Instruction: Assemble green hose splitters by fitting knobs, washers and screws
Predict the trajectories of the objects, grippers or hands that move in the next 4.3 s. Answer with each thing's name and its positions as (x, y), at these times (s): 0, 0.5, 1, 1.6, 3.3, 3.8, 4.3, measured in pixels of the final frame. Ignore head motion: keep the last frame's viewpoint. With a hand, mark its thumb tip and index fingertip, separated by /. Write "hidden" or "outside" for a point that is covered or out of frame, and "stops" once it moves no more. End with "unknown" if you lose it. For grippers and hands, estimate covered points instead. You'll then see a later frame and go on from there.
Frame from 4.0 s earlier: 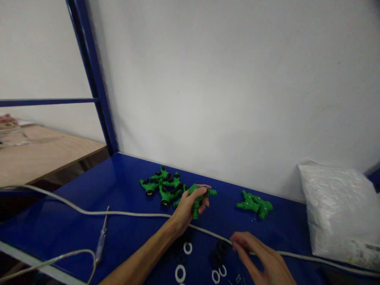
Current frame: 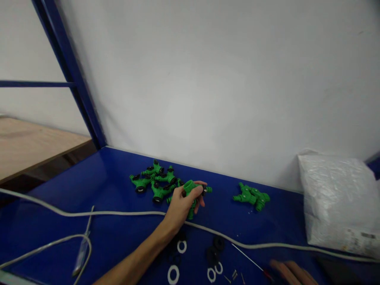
red-handled screwdriver: (256, 266) hidden hidden (233, 211) (227, 201) (220, 192) (217, 191)
left hand: (202, 186)/(205, 186) (204, 187)/(205, 186) (205, 188)/(205, 186) (204, 190)/(205, 187) (200, 186)/(201, 185) (183, 176)/(199, 186) (182, 177)/(197, 186)

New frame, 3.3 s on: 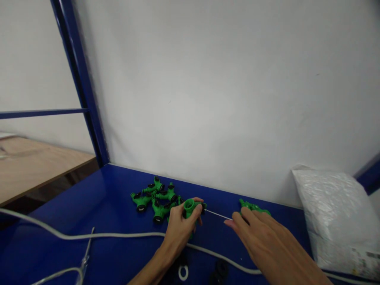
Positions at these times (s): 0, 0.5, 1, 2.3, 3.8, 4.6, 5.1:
red-handled screwdriver: (227, 219) (220, 209) (217, 208) (215, 207) (213, 209) (216, 208) (207, 208)
left hand: (201, 203)/(202, 202) (185, 193)/(201, 203) stops
right hand: (243, 223)/(232, 220) (239, 217)/(221, 212) (239, 220)/(219, 213) (235, 213)/(217, 209) (237, 214)/(216, 211) (228, 208)/(222, 214) (224, 209)/(211, 212)

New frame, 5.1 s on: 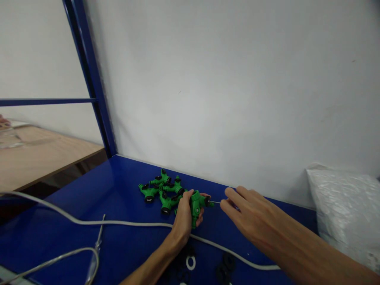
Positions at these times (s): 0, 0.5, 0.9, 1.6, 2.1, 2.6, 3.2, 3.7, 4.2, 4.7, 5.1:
green Y-shaped hose splitter: (197, 206) (197, 205) (201, 209) (202, 209) (204, 210) (205, 212) (205, 214) (204, 211) stops
red-handled screwdriver: (218, 203) (224, 206) (231, 217) (235, 221) (238, 220) (243, 229) (236, 224) (239, 230) (240, 225) (238, 225) (230, 225)
small metal screw: (210, 201) (212, 203) (216, 209) (217, 209) (219, 210) (221, 213) (222, 217) (220, 213) (219, 212) stops
left hand: (192, 189)/(207, 199) (195, 188)/(209, 200) (201, 192)/(214, 205) (203, 193)/(215, 205) (204, 194)/(216, 206) (205, 196)/(218, 208) (207, 198)/(218, 211) (205, 195)/(215, 208) (204, 194)/(214, 205) stops
right hand: (237, 205)/(223, 207) (239, 209)/(231, 212) (246, 229)/(236, 229) (253, 233)/(239, 231) (254, 228)/(242, 220) (249, 230)/(252, 243) (254, 239)/(245, 235) (252, 247)/(240, 244) (244, 230)/(249, 236) (240, 223)/(242, 243) (247, 241)/(231, 235)

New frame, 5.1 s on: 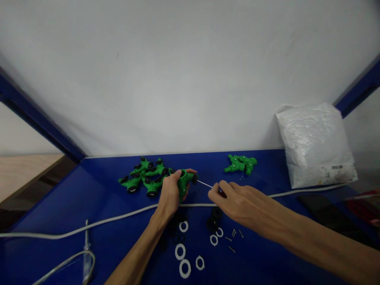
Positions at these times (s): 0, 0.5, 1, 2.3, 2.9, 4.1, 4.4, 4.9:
green Y-shaped hose splitter: (185, 182) (184, 182) (181, 180) (183, 181) (186, 181) (188, 180) (190, 180) (192, 179)
red-handled screwdriver: (211, 187) (216, 188) (207, 185) (212, 183) (209, 190) (194, 192) (193, 194) (207, 186)
left hand: (180, 169)/(195, 174) (178, 169)/(193, 172) (174, 167)/(190, 169) (175, 165)/(194, 168) (178, 166)/(193, 170) (183, 170)/(196, 175) (185, 172)/(199, 177) (200, 171)/(206, 181)
right hand: (227, 195)/(213, 195) (216, 191)/(214, 192) (211, 188)/(212, 198) (190, 189)/(187, 185) (192, 189)/(194, 187) (202, 194)/(187, 196) (202, 192)/(189, 200) (193, 183)/(205, 192)

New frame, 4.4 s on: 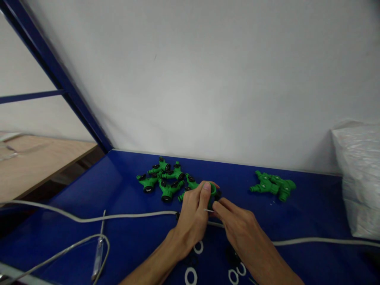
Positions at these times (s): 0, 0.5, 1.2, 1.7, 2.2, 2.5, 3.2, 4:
red-handled screwdriver: (211, 211) (232, 207) outside (308, 265) (267, 226) (261, 222) (247, 201) (238, 199)
black valve knob: hidden hidden (203, 196) (206, 199) (213, 205) (214, 207) (211, 209) (208, 207)
small metal screw: hidden hidden (271, 280) (252, 245) (215, 211) (216, 210) (213, 213) (208, 212)
left hand: (207, 184)/(220, 192) (226, 188)/(230, 200) (207, 174)/(224, 190) (202, 174)/(224, 188) (207, 179)/(227, 195) (209, 180)/(229, 196) (211, 183)/(225, 206) (210, 181)/(220, 204)
right hand: (223, 211)/(207, 217) (215, 200)/(228, 213) outside/(270, 281) (250, 246)/(246, 243) (218, 215)/(216, 211) (217, 215)/(218, 214) (214, 211)/(217, 210) (209, 208)/(212, 213)

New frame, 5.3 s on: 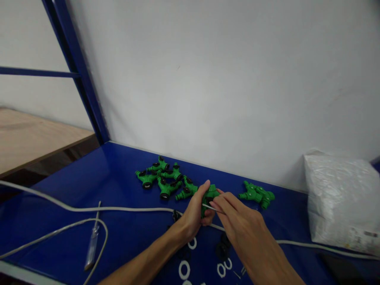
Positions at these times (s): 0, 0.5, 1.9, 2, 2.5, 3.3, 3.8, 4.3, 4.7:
green Y-shaped hose splitter: (211, 196) (210, 196) (211, 194) (211, 194) (205, 188) (201, 186) stops
red-handled screwdriver: (215, 209) (223, 198) (227, 207) (227, 207) (224, 201) (220, 192) (216, 192) (217, 190) (219, 189)
black valve knob: hidden hidden (207, 199) (207, 199) (203, 194) (200, 192) stops
left hand: (211, 181)/(214, 201) (209, 180)/(216, 200) (206, 178)/(221, 192) (207, 178)/(220, 191) (201, 175)/(212, 187) (198, 172)/(203, 191) (198, 173)/(205, 189) (197, 172)/(208, 183) (198, 171)/(208, 185)
right hand: (226, 209)/(208, 204) (220, 207)/(213, 200) (259, 222)/(232, 208) (260, 223)/(232, 209) (251, 218)/(226, 204) (224, 194)/(221, 198) (235, 190)/(222, 194) (225, 194)/(217, 196) (231, 193)/(224, 196)

